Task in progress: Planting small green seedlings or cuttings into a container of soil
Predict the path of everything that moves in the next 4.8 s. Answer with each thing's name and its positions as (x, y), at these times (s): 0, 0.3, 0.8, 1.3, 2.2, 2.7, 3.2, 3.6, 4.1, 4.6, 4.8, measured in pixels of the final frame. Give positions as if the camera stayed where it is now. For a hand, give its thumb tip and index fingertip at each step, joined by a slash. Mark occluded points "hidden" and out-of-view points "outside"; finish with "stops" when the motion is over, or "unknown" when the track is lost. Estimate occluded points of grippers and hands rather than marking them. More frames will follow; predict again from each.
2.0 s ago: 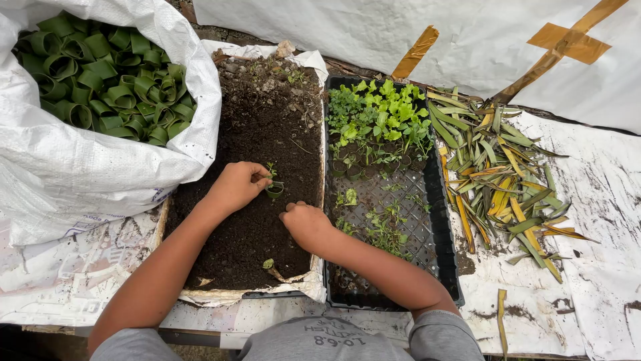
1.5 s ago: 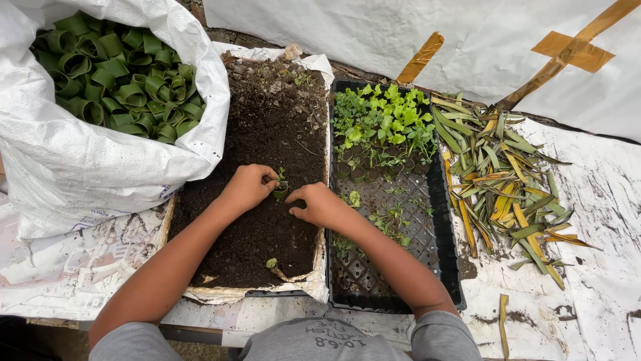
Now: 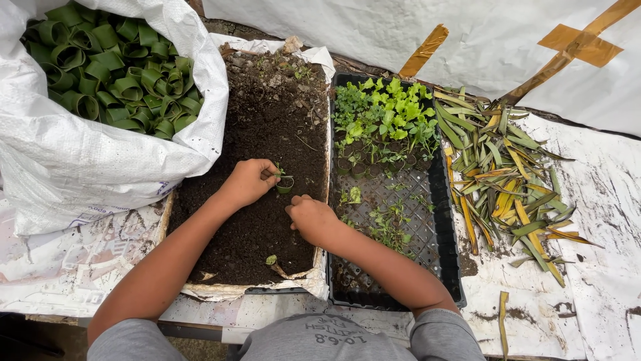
left hand: (273, 178)/(277, 175) (276, 179)/(279, 177) (274, 178)/(278, 176) (276, 178)/(280, 177) (279, 182)/(280, 179) (279, 182)/(281, 180) (287, 182)/(284, 176) (292, 183)/(287, 178) (292, 182)/(287, 180) (288, 179)/(288, 179) (286, 178)/(287, 178)
right hand: (291, 228)/(294, 211) (294, 208)/(293, 199) (302, 175)/(295, 161) (293, 192)/(288, 181) (283, 189)/(290, 188) (298, 173)/(301, 171) (299, 252)/(290, 226) (300, 239)/(296, 233) (275, 253)/(270, 243) (290, 230)/(287, 226) (303, 189)/(299, 182)

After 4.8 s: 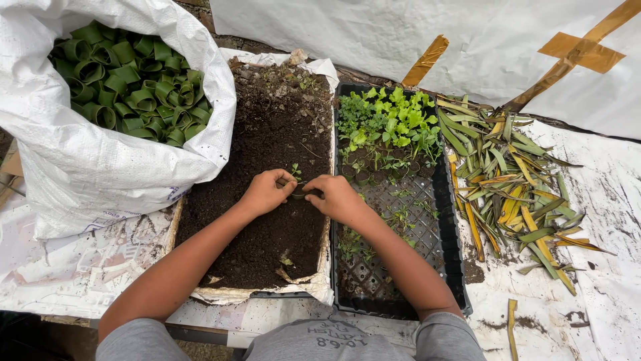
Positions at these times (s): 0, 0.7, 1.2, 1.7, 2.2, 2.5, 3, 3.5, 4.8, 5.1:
right hand: (308, 194)/(304, 187) (309, 184)/(304, 172) (309, 185)/(308, 179) (290, 228)/(291, 225) (307, 192)/(303, 182) (297, 200)/(301, 185) (297, 203)/(306, 187) (302, 197)/(302, 167) (302, 223)/(298, 218) (310, 185)/(304, 178)

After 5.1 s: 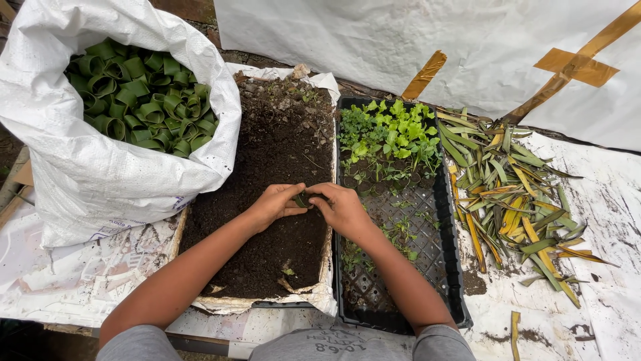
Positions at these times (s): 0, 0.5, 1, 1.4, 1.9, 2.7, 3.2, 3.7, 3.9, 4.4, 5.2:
rolled green leaf pot with seedling: (302, 200) (307, 201) (312, 198) (313, 199) (313, 209) (297, 199) (299, 196) (305, 198) (306, 200) (310, 195) (299, 196)
left hand: (302, 188)/(307, 192) (301, 195)/(308, 193) (312, 203)/(316, 194) (313, 205)/(316, 193) (316, 207)/(323, 205) (301, 186)/(307, 191) (305, 194)/(308, 189) (303, 183)/(312, 192) (306, 181)/(314, 193) (302, 189)/(312, 189) (311, 196)/(307, 191)
right hand: (313, 196)/(308, 189) (319, 198)/(305, 184) (321, 192)/(312, 178) (324, 196)/(316, 182) (319, 187)/(313, 178) (305, 234)/(307, 211) (293, 262)/(288, 250) (312, 215)/(304, 207) (314, 196)/(304, 189) (304, 203)/(313, 177) (305, 223)/(310, 210)

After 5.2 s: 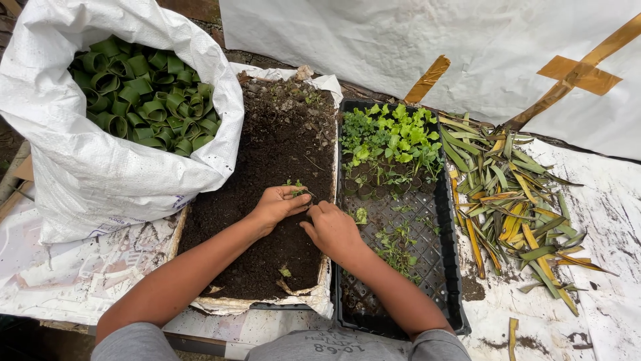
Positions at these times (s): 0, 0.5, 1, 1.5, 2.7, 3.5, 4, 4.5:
rolled green leaf pot with seedling: (299, 196) (312, 189) (313, 193) (311, 190) (319, 190) (294, 183) (293, 180) (306, 194)
left hand: (311, 195)/(307, 190) (313, 201)/(317, 187) (315, 201)/(315, 192) (310, 189)/(311, 187) (313, 198)/(314, 187) (296, 176)/(295, 174) (295, 177)/(293, 174) (304, 187)/(311, 188)
right hand: (305, 223)/(310, 210) (298, 268)/(297, 260) (300, 264)/(305, 255) (312, 224)/(306, 220) (320, 195)/(321, 173) (297, 229)/(295, 212) (304, 214)/(302, 200) (313, 197)/(305, 186)

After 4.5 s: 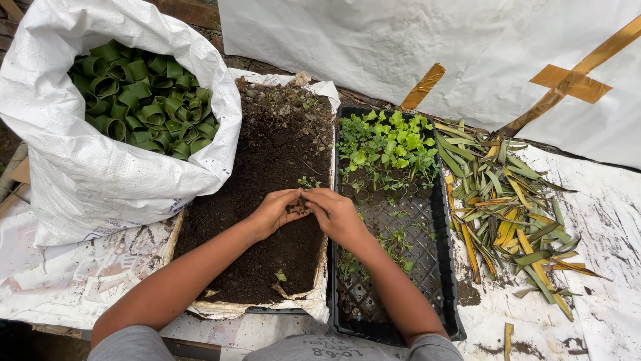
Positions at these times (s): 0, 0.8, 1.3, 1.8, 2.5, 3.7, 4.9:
rolled green leaf pot with seedling: (303, 200) (310, 194) (311, 195) (312, 200) (286, 172) (294, 182) (307, 198)
left hand: (301, 192)/(308, 193) (316, 203)/(303, 191) (306, 202)/(310, 187) (306, 204)/(312, 184) (286, 170)/(287, 161) (299, 180)/(298, 175) (303, 191)/(308, 191)
right hand: (310, 202)/(302, 191) (326, 190)/(317, 182) (323, 188)/(315, 179) (319, 195)/(313, 169) (292, 244)/(290, 233) (299, 225)/(308, 210) (317, 196)/(309, 186)

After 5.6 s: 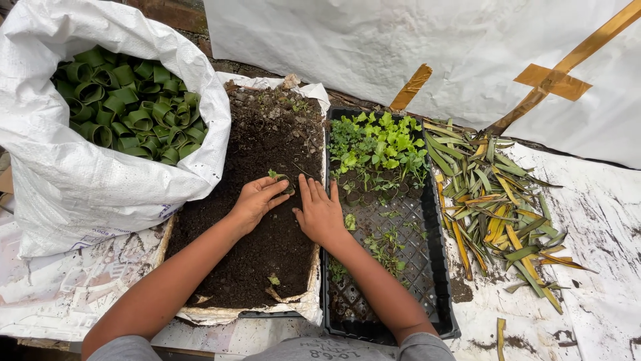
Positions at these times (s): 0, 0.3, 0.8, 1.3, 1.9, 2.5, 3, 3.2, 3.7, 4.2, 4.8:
rolled green leaf pot with seedling: (283, 186) (283, 185) (280, 183) (282, 183) (289, 193) (296, 202) (300, 202) (293, 195) (290, 191) (271, 185) (270, 181)
left hand: (288, 183)/(286, 181) (285, 178)/(282, 178) (286, 182)/(282, 178) (285, 182)/(282, 177) (290, 186)/(290, 188) (295, 191)/(298, 194) (300, 199)/(300, 200) (297, 190)/(297, 191) (295, 186)/(292, 184) (274, 176)/(270, 177) (269, 173)/(268, 174)
right hand: (297, 207)/(301, 178) (294, 207)/(298, 179) (294, 196)/(305, 168) (289, 205)/(295, 174) (295, 236)/(292, 229) (307, 197)/(299, 189) (309, 197)/(309, 181) (308, 198)/(313, 167) (305, 204)/(292, 171) (284, 240)/(279, 211) (298, 208)/(309, 170)

